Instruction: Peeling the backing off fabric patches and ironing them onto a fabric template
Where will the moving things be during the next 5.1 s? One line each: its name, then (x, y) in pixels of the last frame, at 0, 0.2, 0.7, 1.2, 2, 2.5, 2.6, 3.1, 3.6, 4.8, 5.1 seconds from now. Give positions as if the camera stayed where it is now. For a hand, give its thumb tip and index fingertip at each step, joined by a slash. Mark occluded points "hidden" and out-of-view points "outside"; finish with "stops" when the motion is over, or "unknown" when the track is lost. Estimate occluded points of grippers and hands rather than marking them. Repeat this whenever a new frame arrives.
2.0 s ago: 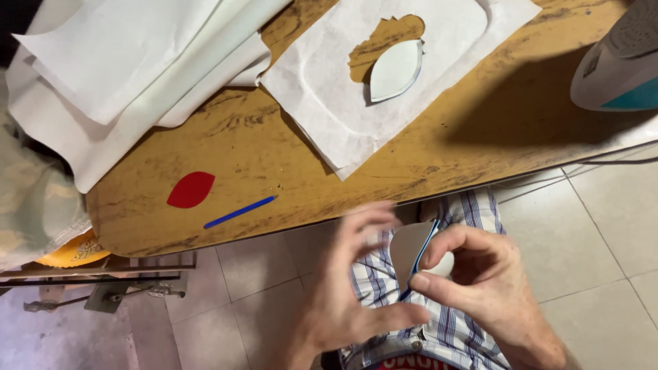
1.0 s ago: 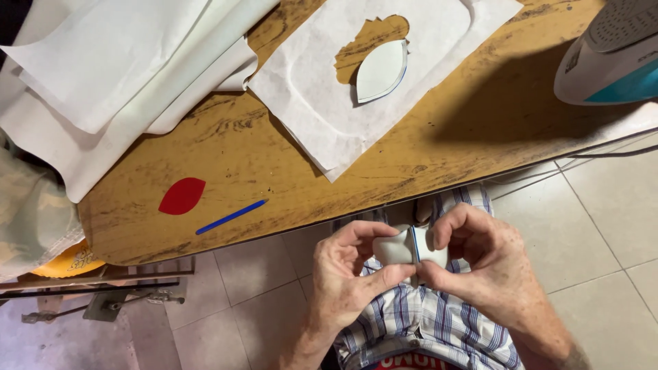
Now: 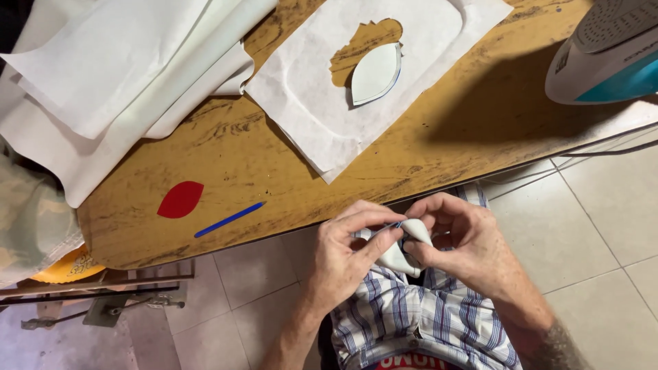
white sewn fabric piece with blue seam: (402, 245) (401, 242) (404, 240) (406, 240) (415, 243) (416, 244) (415, 244) (406, 233) (395, 224) (367, 125) (364, 121)
left hand: (400, 234)/(402, 220) (399, 228)/(400, 218) (409, 245)/(411, 216) (413, 235)/(408, 220) (407, 231)/(407, 227) (411, 230)/(409, 223) (410, 231)/(409, 221) (401, 220)/(403, 212) (390, 209)/(395, 206) (374, 117)/(377, 107) (371, 113)/(375, 100)
right hand: (406, 249)/(408, 224) (407, 245)/(405, 232) (407, 240)/(410, 231) (410, 243)/(416, 233) (416, 225)/(416, 216) (419, 226)/(418, 221) (420, 228)/(417, 220) (415, 230)/(415, 211) (399, 214)/(400, 201) (381, 127)/(385, 113) (389, 120)/(381, 119)

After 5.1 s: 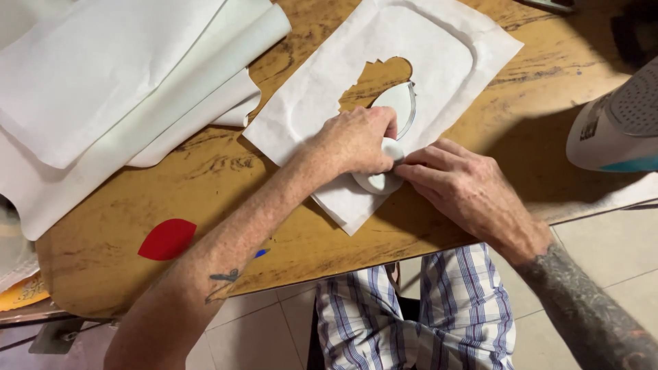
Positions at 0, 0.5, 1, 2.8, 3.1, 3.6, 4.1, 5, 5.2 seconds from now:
white sewn fabric piece with blue seam: (381, 170) (389, 164) (391, 155) (381, 161) (375, 159) stops
teal and white clothes iron: (621, 126) (621, 126) (621, 126) (656, 96) (465, 215) (443, 211) (447, 201) (450, 186) (460, 187)
left hand: (387, 158)/(390, 144) (376, 154)/(392, 127) (380, 162)/(382, 164) (366, 191)/(388, 169) (362, 191)/(380, 168) (367, 192)/(380, 165) (365, 191)/(378, 166) (362, 192)/(375, 168) (363, 191)/(381, 157)
right hand: (412, 175)/(404, 173) (407, 172)/(398, 154) (404, 170)/(404, 158) outside (510, 219)/(516, 157) (486, 213)/(491, 160) (489, 207)/(494, 154) (479, 196)/(483, 142) (484, 196)/(490, 147)

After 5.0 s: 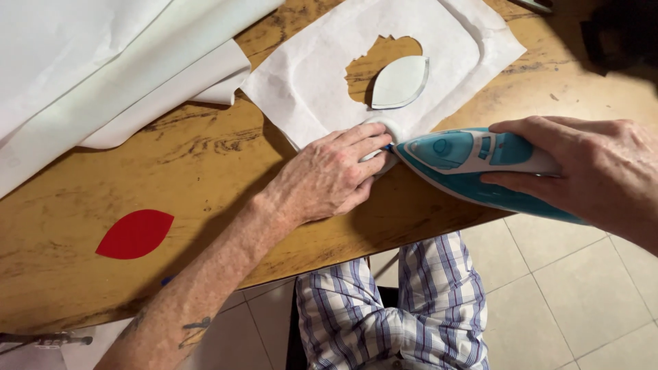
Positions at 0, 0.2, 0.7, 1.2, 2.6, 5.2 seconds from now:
white sewn fabric piece with blue seam: (383, 142) (385, 141) (390, 145) (392, 149) (394, 147) (403, 161)
teal and white clothes iron: (491, 168) (496, 168) (516, 169) (573, 165) (512, 156) hidden
left hand: (369, 180)/(382, 156) (370, 179)/(392, 143) (377, 183)/(392, 153) (376, 186)/(393, 155) (374, 187)/(390, 159) (407, 157)/(410, 149)
right hand: (491, 182)/(493, 130) (492, 182)/(496, 135) (511, 183)/(519, 143) (577, 193)/(588, 130) (496, 189)/(513, 141) unknown

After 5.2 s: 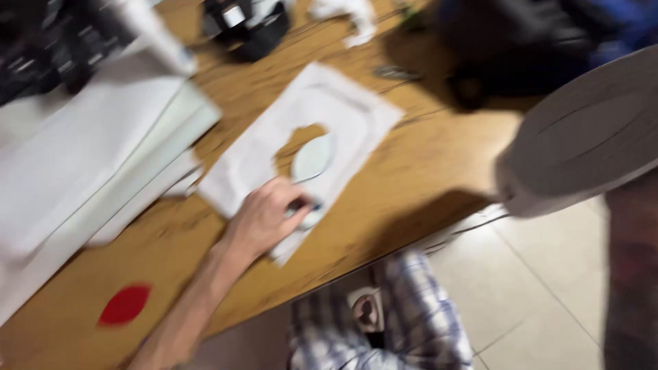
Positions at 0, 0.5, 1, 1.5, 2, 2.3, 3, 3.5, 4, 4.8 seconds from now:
white sewn fabric piece with blue seam: (305, 213) (304, 213) (311, 254) (336, 319) (341, 349) (343, 357) (342, 360) (342, 358) (341, 359) (334, 350)
left hand: (308, 209)/(309, 202) (300, 215)/(303, 192) (308, 246)/(308, 220) (328, 308)/(329, 293) (330, 317)/(334, 315) (331, 324)/(333, 321) (332, 334)/(330, 332) (333, 332)/(331, 331) (333, 332)/(329, 330) (340, 331)/(335, 325)

